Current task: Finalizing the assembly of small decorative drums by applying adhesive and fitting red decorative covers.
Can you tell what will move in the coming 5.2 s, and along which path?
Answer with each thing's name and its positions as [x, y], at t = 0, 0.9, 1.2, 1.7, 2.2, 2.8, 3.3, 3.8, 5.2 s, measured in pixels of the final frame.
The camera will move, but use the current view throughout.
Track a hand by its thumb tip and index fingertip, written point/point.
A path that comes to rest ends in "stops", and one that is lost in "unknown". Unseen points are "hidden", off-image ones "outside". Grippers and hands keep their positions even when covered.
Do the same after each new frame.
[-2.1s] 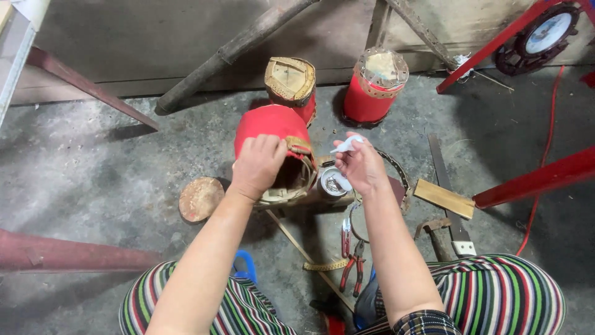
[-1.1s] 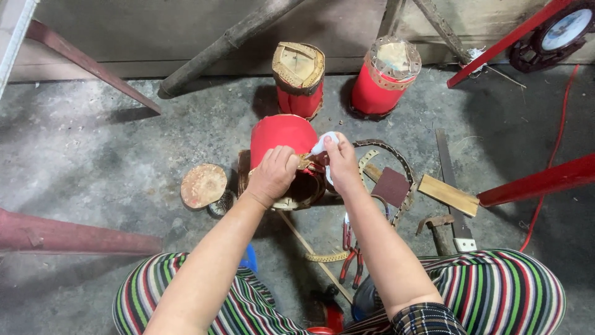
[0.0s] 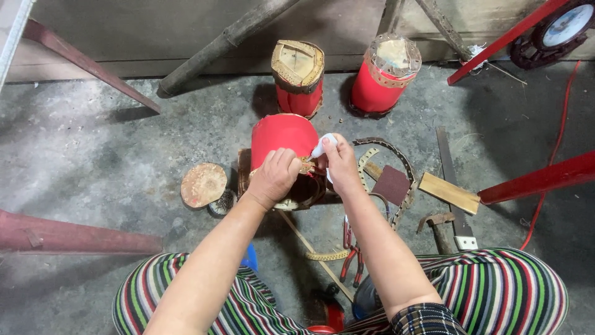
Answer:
small white glue bottle: [324, 145] [322, 146] [335, 143] [349, 170] [343, 172] [350, 170] [346, 142] [317, 138] [317, 135]
left hand: [294, 163]/[291, 170] [294, 164]/[291, 169] [293, 163]/[291, 168] [292, 164]/[290, 165] [286, 160]/[285, 157] [286, 160]/[284, 157] [289, 162]/[286, 159] stops
right hand: [325, 138]/[318, 143] [323, 137]/[317, 142] [345, 135]/[337, 136] [343, 167]/[345, 167] [340, 173]/[343, 169] [352, 173]/[357, 170] [350, 143]/[349, 141] [320, 138]/[320, 126] [315, 131]/[317, 131]

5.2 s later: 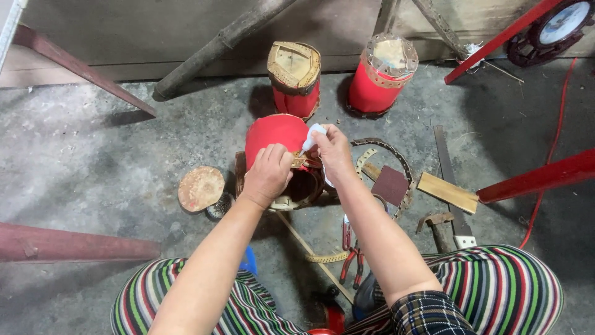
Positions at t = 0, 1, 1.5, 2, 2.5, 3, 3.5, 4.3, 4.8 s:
small white glue bottle: [313, 137] [327, 165] hidden hidden hidden hidden hidden hidden hidden
left hand: [287, 165]/[285, 164] [285, 166]/[283, 164] [284, 165]/[284, 163] [289, 168]/[288, 166] [296, 174]/[295, 166] [297, 172]/[297, 167] [281, 163]/[288, 150] [279, 174]/[279, 137] [244, 150]/[241, 171]
right hand: [311, 133]/[313, 133] [323, 159]/[315, 154] [296, 166]/[306, 167] [300, 166]/[308, 164] [311, 156]/[311, 160] [309, 161]/[316, 159] [301, 173]/[303, 147] [300, 171]/[302, 146] [305, 168]/[324, 140]

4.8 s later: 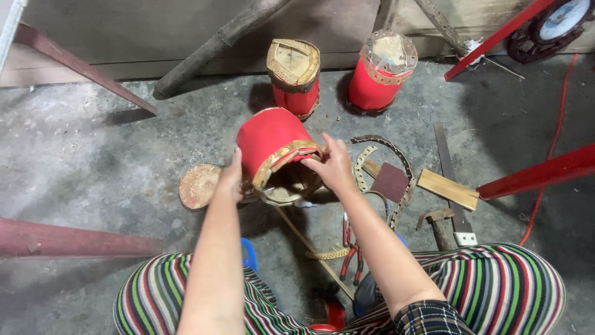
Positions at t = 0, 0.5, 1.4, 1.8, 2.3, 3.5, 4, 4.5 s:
red drum with gold trim and plain tan head: [279, 154] [275, 160] [274, 137] [280, 141] [283, 149] stops
left hand: [242, 147]/[240, 168] [247, 152]/[267, 167] [268, 164]/[246, 133] [267, 178]/[249, 138] [266, 179]/[251, 143] [198, 140]/[184, 114] [269, 162]/[273, 154] [265, 180]/[268, 171]
right hand: [304, 164]/[322, 136] [312, 180]/[313, 146] [336, 125]/[307, 126] [334, 135]/[310, 132] [328, 141]/[312, 137] [397, 212]/[393, 208] [364, 224]/[371, 215] [305, 215]/[300, 206]

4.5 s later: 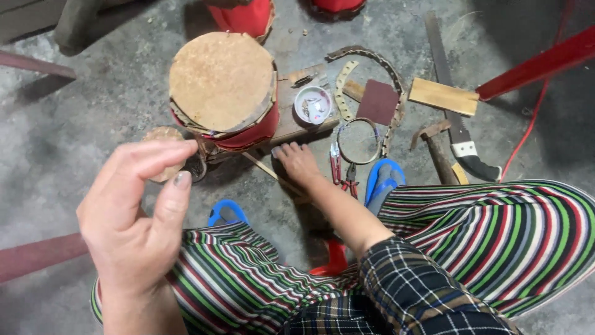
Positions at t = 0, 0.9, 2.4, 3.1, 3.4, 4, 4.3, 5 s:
small white glue bottle: [279, 154] [316, 110] [311, 106] stops
long perforated brown trim strip: [392, 71] [392, 71] [396, 58] [320, 141] [197, 172] [229, 203] [255, 217] [232, 203]
left hand: [182, 169]/[186, 152] [161, 199]/[165, 181] [220, 185]/[226, 171] [213, 131]/[229, 123] [74, 161]/[94, 151] [125, 173]/[149, 164] [170, 182]/[191, 173] [121, 184]/[78, 145]
right hand: [287, 160]/[279, 152] [325, 107]/[327, 100] [389, 73]/[397, 68] [270, 134]/[272, 124] [315, 101]/[304, 71] [258, 133]/[271, 114] [291, 106]/[296, 85] [280, 118]/[302, 63]

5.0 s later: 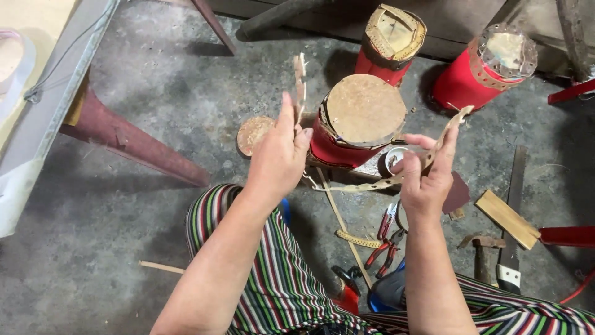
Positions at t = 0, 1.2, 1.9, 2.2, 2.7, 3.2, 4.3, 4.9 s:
long perforated brown trim strip: [353, 188] [351, 156] stops
left hand: [306, 132]/[289, 97] [319, 102]/[312, 84] [328, 91]/[331, 83] [328, 90]/[337, 82] [326, 94]/[339, 78] [326, 97]/[340, 81] [323, 93]/[341, 82] [320, 97]/[326, 81]
right hand: [413, 151]/[455, 123] [407, 123]/[422, 108] [404, 106]/[406, 98] [399, 98]/[397, 90] [402, 97]/[401, 86] [399, 99]/[400, 89] [399, 98]/[401, 88] [418, 107]/[420, 97]

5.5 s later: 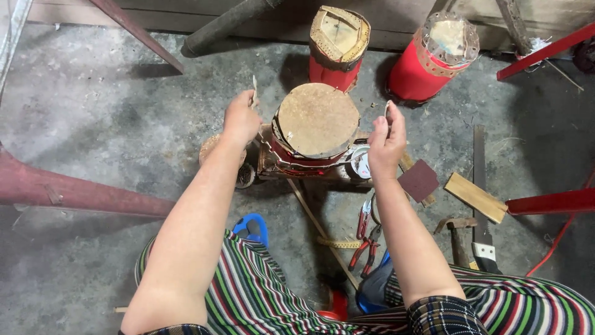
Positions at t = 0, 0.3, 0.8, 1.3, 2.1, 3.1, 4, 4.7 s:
red drum with gold trim and plain tan head: [314, 130] [314, 130] [314, 130] [314, 130] [318, 133] [315, 138] [300, 152] [298, 151]
long perforated brown trim strip: [311, 166] [311, 163] [314, 161] [313, 164] [315, 172] [309, 181] [297, 202] [296, 203]
left hand: [259, 115]/[257, 94] [257, 111]/[256, 90] [269, 101]/[272, 81] [277, 102]/[291, 90] [304, 107]/[298, 94] [297, 122]/[302, 103] [272, 154]/[279, 135] [272, 156]/[281, 139]
right hand: [384, 119]/[388, 103] [388, 113]/[393, 98] [375, 103]/[377, 92] [361, 100]/[358, 93] [355, 103]/[356, 96] [357, 117]/[353, 114] [336, 149]/[335, 138] [337, 151]/[333, 139]

